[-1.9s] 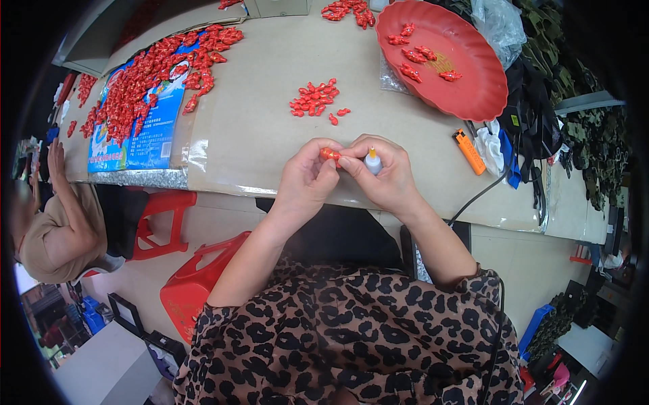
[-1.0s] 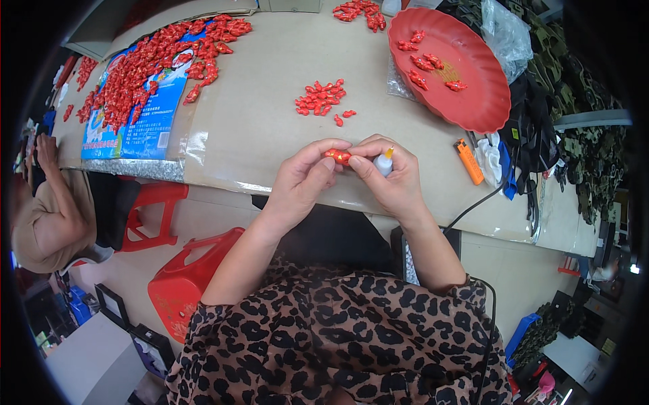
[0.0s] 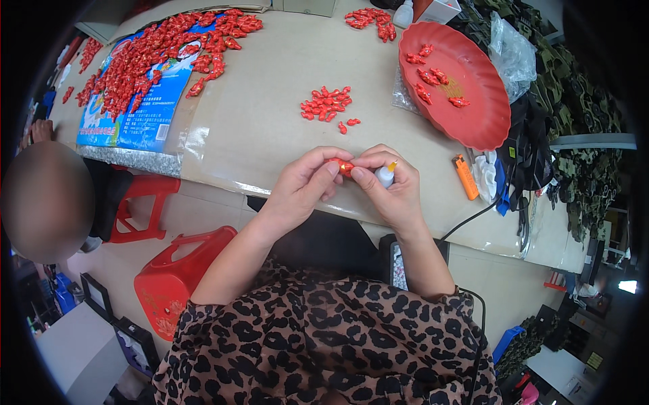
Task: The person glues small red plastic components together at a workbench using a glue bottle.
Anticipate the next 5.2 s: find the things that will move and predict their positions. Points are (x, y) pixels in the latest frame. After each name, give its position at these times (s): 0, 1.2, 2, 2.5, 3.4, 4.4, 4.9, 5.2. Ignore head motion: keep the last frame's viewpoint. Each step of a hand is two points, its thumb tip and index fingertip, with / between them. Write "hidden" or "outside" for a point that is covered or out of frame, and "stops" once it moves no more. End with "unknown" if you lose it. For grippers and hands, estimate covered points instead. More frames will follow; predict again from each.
left hand: (335, 168)/(347, 159) (338, 171)/(351, 160) (344, 178)/(354, 161) (344, 180)/(356, 163) (341, 169)/(355, 162) (338, 167)/(345, 155) stops

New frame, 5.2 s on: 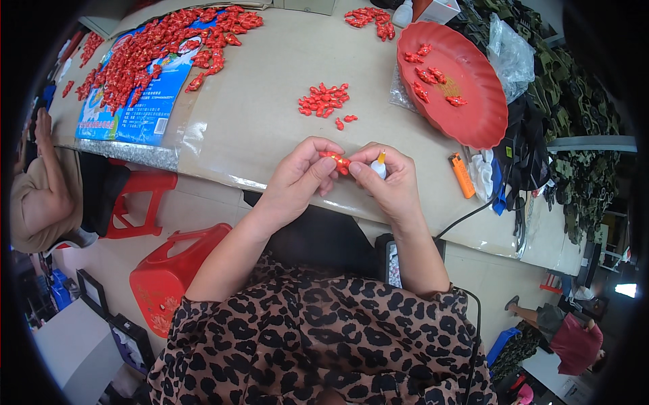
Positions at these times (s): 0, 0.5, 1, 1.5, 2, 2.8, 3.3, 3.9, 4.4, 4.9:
left hand: (333, 161)/(340, 155) (335, 155)/(349, 152) (339, 162)/(352, 157) (342, 169)/(352, 155) (343, 169)/(353, 156) (343, 166)/(352, 161) (343, 167)/(352, 161) (340, 168)/(351, 162) (341, 163)/(349, 155) (340, 164)/(343, 153)

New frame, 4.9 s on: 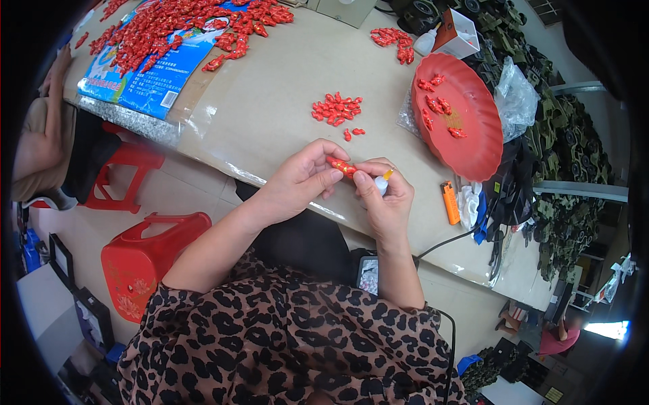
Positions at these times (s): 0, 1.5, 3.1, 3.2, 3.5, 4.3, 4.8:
white glue bottle with yellow nozzle: hidden (380, 188) (370, 187) (370, 187) (369, 186) (381, 181) (403, 189)
red and gold plastic ornament: (343, 167) (343, 168) (339, 169) (339, 170) (338, 169) (350, 168) (355, 160)
left hand: (342, 173)/(347, 163) (338, 174)/(349, 161) (336, 158)/(358, 151) (336, 158)/(358, 151) (336, 159)/(359, 151) (343, 156)/(351, 172) (342, 152)/(351, 162)

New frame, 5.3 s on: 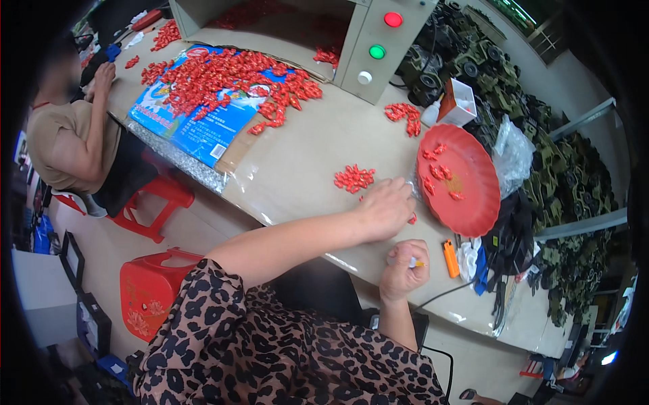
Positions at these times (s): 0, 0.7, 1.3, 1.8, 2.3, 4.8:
white glue bottle with yellow nozzle: (412, 262) (408, 258) (389, 238) (398, 233) (391, 232) (396, 239)
red and gold plastic ornament: hidden hidden (346, 131) (346, 207) (354, 235) (347, 223)
left hand: (410, 217)/(403, 210) (328, 61)/(330, 55) (341, 134)/(350, 132) (341, 215)/(345, 203) (354, 238)/(364, 233) (349, 232)/(350, 221)
right hand: (404, 246)/(401, 252) (398, 245)/(395, 255) (400, 236)/(394, 223) (405, 229)/(406, 212) (405, 233)/(398, 220) (395, 237)/(402, 228)

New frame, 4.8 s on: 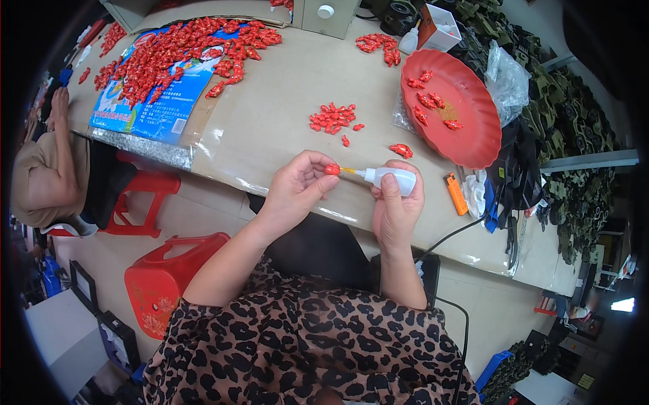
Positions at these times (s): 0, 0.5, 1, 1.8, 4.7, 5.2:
left hand: (336, 180)/(334, 167) (336, 179)/(334, 167) (336, 179)/(335, 166) (330, 166)/(337, 162) (325, 158)/(333, 180) (326, 158)/(334, 180)
right hand: (389, 177)/(395, 166) (391, 177)/(398, 165) (392, 176)/(397, 164) (412, 172)/(405, 162) (387, 180)/(393, 169) (388, 181)/(394, 169)

